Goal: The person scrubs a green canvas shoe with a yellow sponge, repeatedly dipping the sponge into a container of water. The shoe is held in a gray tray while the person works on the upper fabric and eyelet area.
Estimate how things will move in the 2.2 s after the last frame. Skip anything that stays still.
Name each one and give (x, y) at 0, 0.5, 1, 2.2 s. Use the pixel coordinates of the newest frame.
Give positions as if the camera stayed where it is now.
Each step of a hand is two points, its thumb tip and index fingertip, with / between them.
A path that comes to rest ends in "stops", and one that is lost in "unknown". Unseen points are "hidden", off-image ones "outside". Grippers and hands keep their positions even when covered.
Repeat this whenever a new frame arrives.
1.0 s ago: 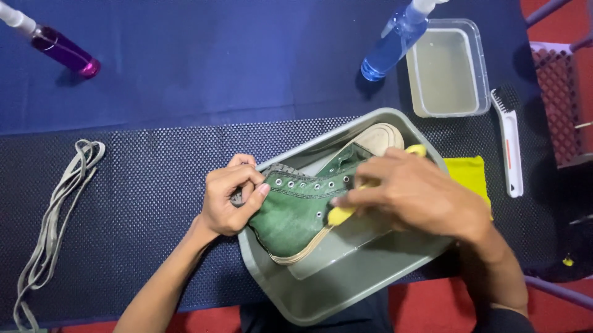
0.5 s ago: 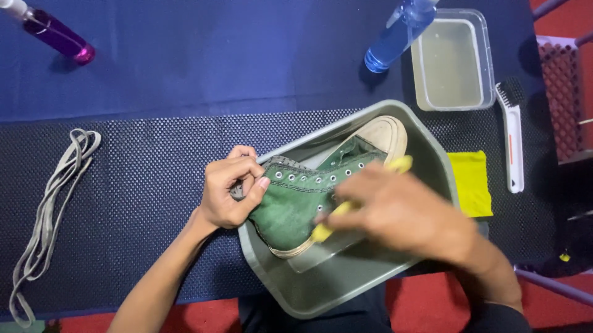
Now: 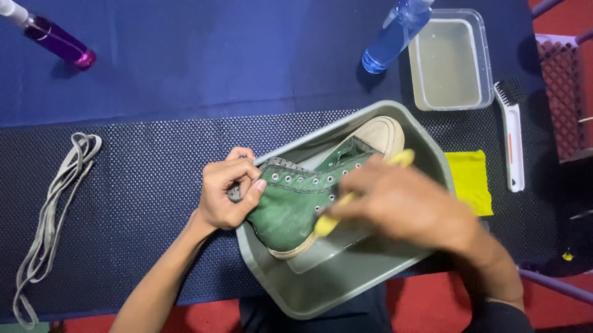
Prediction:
yellow scrub brush: (363, 192) (383, 179) (396, 173) (416, 140)
right hand: (350, 214)/(328, 211) (398, 213)/(346, 197) (394, 203)/(352, 187) (385, 167)/(368, 153)

